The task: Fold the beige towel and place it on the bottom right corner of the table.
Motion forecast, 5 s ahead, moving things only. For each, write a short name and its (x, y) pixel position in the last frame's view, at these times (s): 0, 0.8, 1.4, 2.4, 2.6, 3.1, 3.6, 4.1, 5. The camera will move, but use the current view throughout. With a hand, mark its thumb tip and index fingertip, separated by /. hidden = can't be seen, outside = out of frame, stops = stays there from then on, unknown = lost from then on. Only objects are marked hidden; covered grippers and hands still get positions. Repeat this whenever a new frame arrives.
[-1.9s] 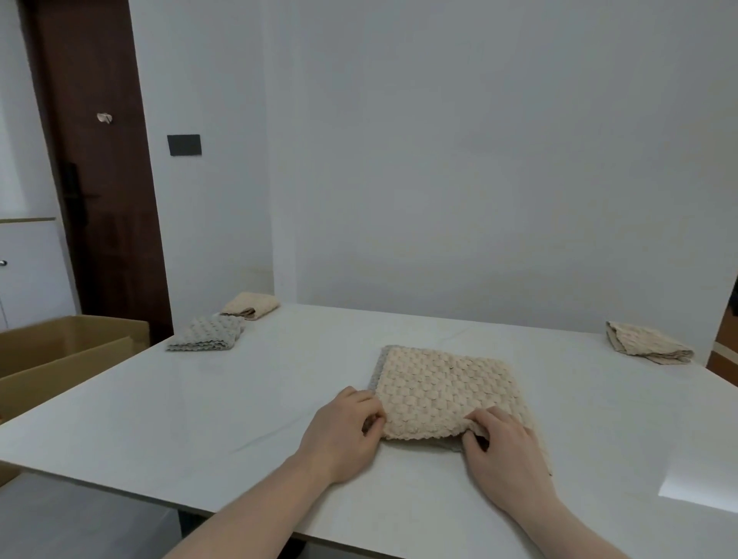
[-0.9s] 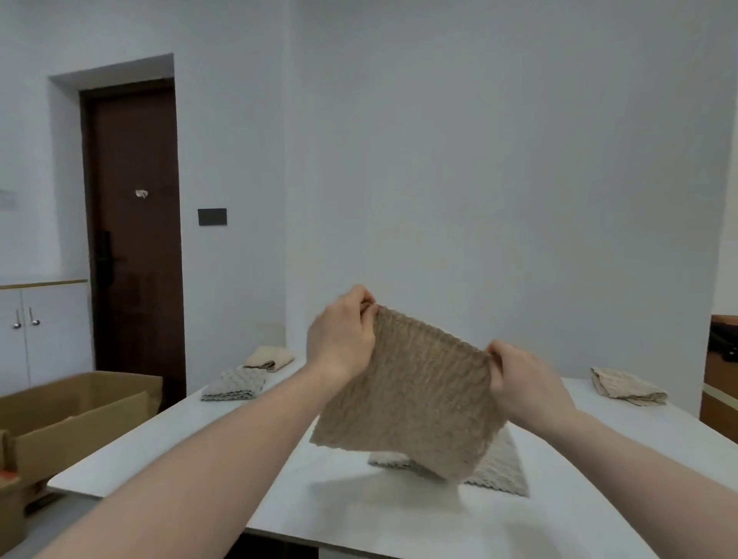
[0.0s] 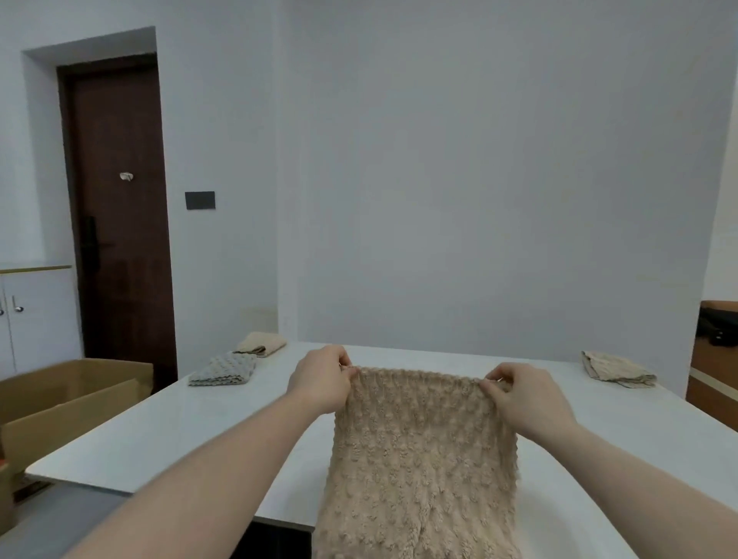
beige textured towel: (422, 463) (427, 453) (425, 466) (435, 473) (435, 472) (416, 476) (422, 478) (424, 477) (375, 469)
left hand: (353, 363)/(348, 371) (360, 391)/(362, 393) (352, 470)/(350, 472) (435, 475)/(423, 435) (435, 481)/(420, 438) (381, 467)/(363, 430) (353, 455)/(342, 432) (353, 459)/(345, 439) (354, 430)/(328, 465)
right hand: (481, 378)/(485, 386) (490, 409)/(483, 409) (492, 499)/(491, 501) (451, 474)/(459, 436) (450, 474)/(459, 436) (454, 476)/(460, 437) (488, 464)/(495, 452) (473, 438)/(487, 443) (364, 416)/(367, 409)

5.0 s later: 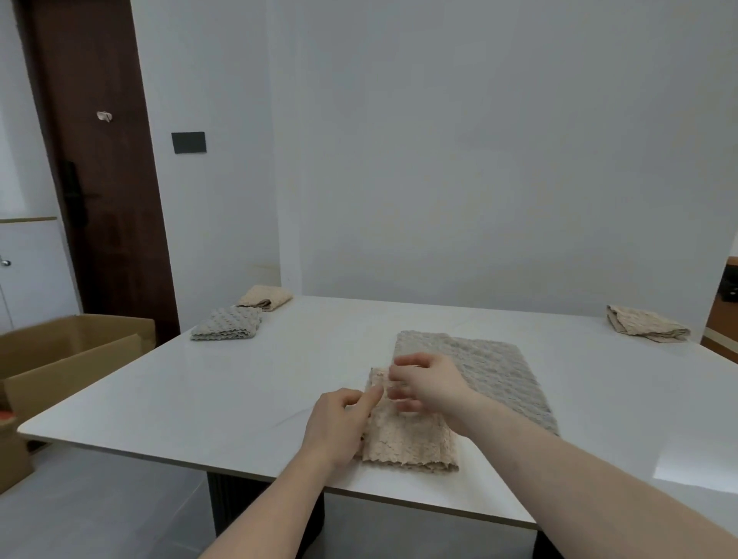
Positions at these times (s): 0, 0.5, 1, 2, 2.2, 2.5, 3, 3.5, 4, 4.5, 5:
beige textured towel: (407, 429) (404, 420) (404, 422) (410, 421) (407, 423) (409, 427) (404, 451) (456, 440) (486, 389) (579, 388) (692, 418)
left hand: (383, 387)/(353, 425) (385, 416)/(382, 368) (388, 412)/(376, 382) (377, 411)/(366, 406) (378, 413)/(373, 410) (377, 411)/(369, 400) (388, 418)/(371, 389) (450, 387)/(407, 347) (468, 336)/(447, 316) (597, 331)/(565, 314) outside/(705, 344)
right hand: (392, 372)/(394, 364) (424, 426)/(423, 390) (421, 431)/(429, 392) (441, 421)/(452, 405) (441, 425)/(449, 405) (437, 426)/(445, 394) (428, 437)/(443, 392) (537, 363)/(531, 365) (544, 314)/(525, 313) (657, 312)/(637, 318) outside

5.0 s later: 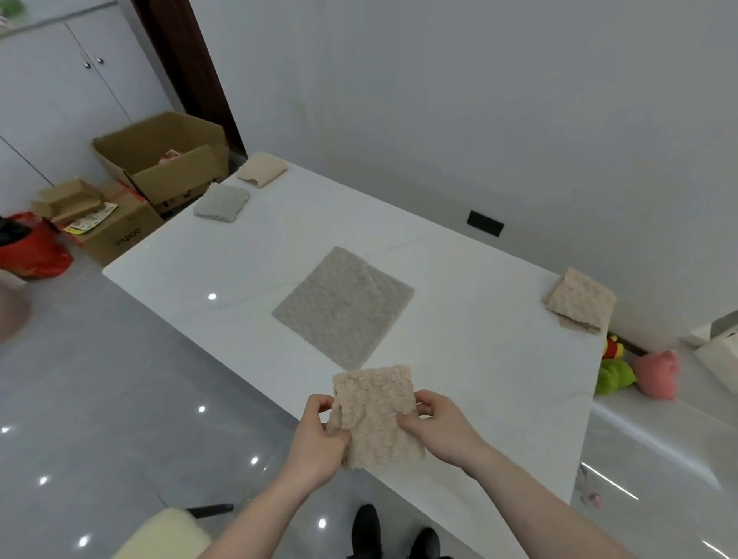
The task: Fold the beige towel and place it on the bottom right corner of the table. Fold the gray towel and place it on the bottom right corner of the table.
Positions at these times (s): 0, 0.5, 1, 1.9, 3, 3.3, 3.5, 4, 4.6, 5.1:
beige textured towel: (377, 416) (449, 419) (506, 427) (552, 368) stops
left hand: (344, 434)/(341, 409) (424, 433)/(420, 406) (495, 452)/(483, 419) (559, 367)/(530, 346) (497, 456)/(474, 417) (452, 475)/(437, 430) (424, 492)/(410, 443) (386, 488)/(376, 439) (285, 398)/(290, 361) (241, 355)/(250, 319)
right hand: (400, 417)/(397, 408) (482, 422)/(478, 420) (542, 423)/(536, 418) (576, 378)/(578, 368) (545, 406)/(526, 375) (509, 433)/(496, 397) (499, 452)/(487, 411) (465, 446)/(455, 408) (361, 396)/(363, 359) (315, 353)/(320, 324)

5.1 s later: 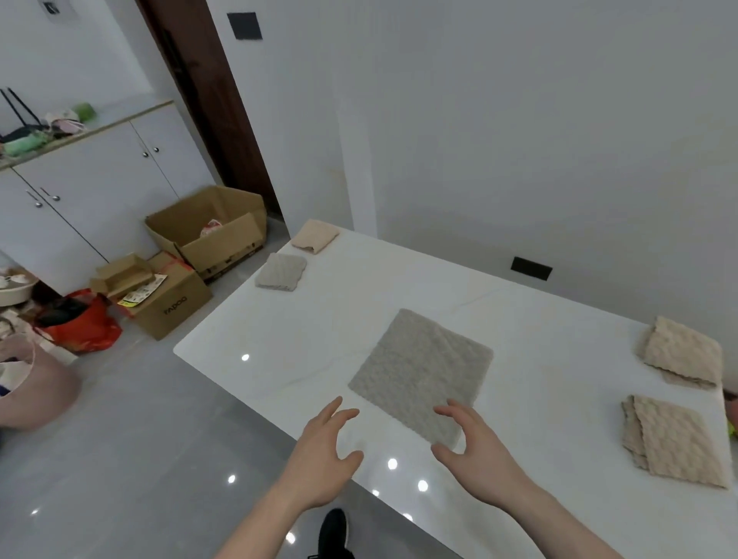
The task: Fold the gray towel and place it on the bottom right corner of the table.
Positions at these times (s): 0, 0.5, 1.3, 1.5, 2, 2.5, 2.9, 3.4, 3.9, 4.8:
gray textured towel: (423, 373) (423, 373) (423, 373) (423, 373) (423, 373) (422, 371) (422, 370) (422, 369) (422, 369) (372, 403)
left hand: (358, 449)/(358, 405) (327, 383)/(341, 357) (376, 396)/(386, 368) (374, 397)/(385, 369) (364, 401)/(373, 373) (356, 394)/(367, 386) (358, 383)/(364, 383) (357, 384)/(360, 387) (360, 381)/(359, 385) (273, 348)/(273, 352)
right hand: (438, 444)/(434, 407) (387, 402)/(395, 377) (404, 413)/(423, 391) (403, 410)/(422, 385) (404, 422)/(423, 405) (409, 432)/(414, 413) (420, 427)/(415, 428) (416, 422)/(414, 428) (434, 423)/(429, 424) (390, 411)/(395, 411)

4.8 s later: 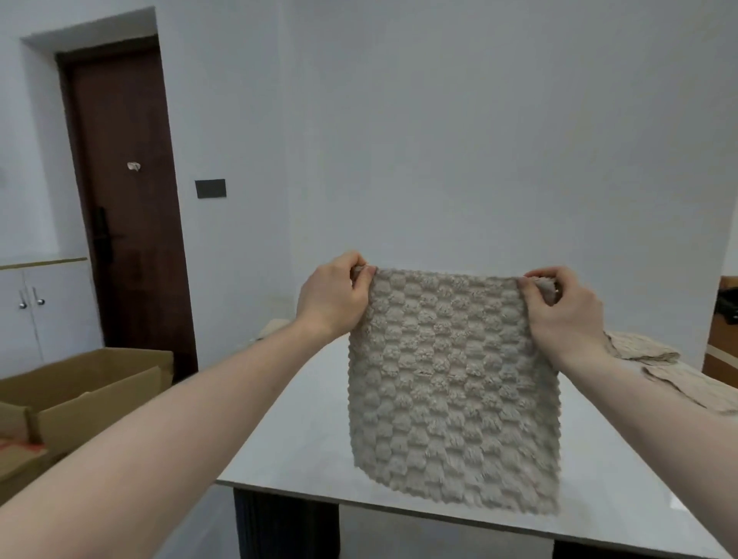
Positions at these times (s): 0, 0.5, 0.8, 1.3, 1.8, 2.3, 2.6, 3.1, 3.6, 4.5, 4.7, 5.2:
gray textured towel: (452, 390) (443, 438) (442, 425) (438, 443) (438, 448) (452, 451) (458, 453) (442, 454) (445, 454) (401, 446) (400, 441) (397, 440)
left hand: (369, 265)/(364, 278) (375, 338)/(374, 350) (380, 338)/(381, 348) (373, 396)/(371, 405) (367, 449)/(368, 454) (425, 433)/(425, 421) (459, 452)/(448, 417) (409, 440)/(393, 408) (384, 434)/(372, 408) (362, 406)/(370, 429) (376, 426)/(371, 438) (366, 423)/(361, 428)
right hand: (523, 278)/(525, 282) (498, 348)/(503, 356) (497, 348)/(496, 354) (503, 408)/(503, 414) (509, 478)/(513, 484) (484, 444)/(480, 435) (475, 444)/(477, 413) (472, 443)/(489, 411) (502, 443)/(498, 433) (381, 400)/(384, 396) (407, 395)/(400, 388) (429, 436)/(424, 411)

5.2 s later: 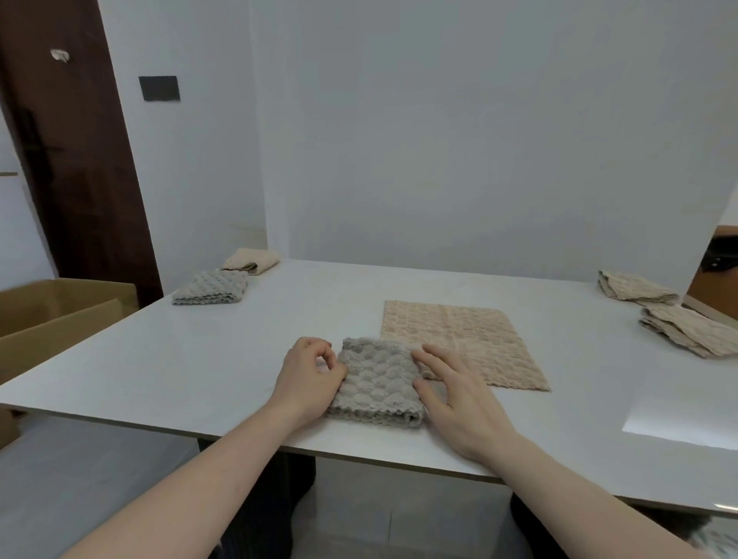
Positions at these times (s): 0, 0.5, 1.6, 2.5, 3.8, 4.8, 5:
gray textured towel: (378, 380) (386, 385) (393, 362) (641, 310) outside outside outside
left hand: (343, 363)/(337, 369) (369, 380)/(364, 347) (360, 369)/(377, 334) (601, 300)/(600, 285) outside outside outside
right hand: (418, 379)/(413, 351) (410, 386)/(409, 353) (425, 379)/(414, 354) (707, 325)/(679, 308) outside outside outside

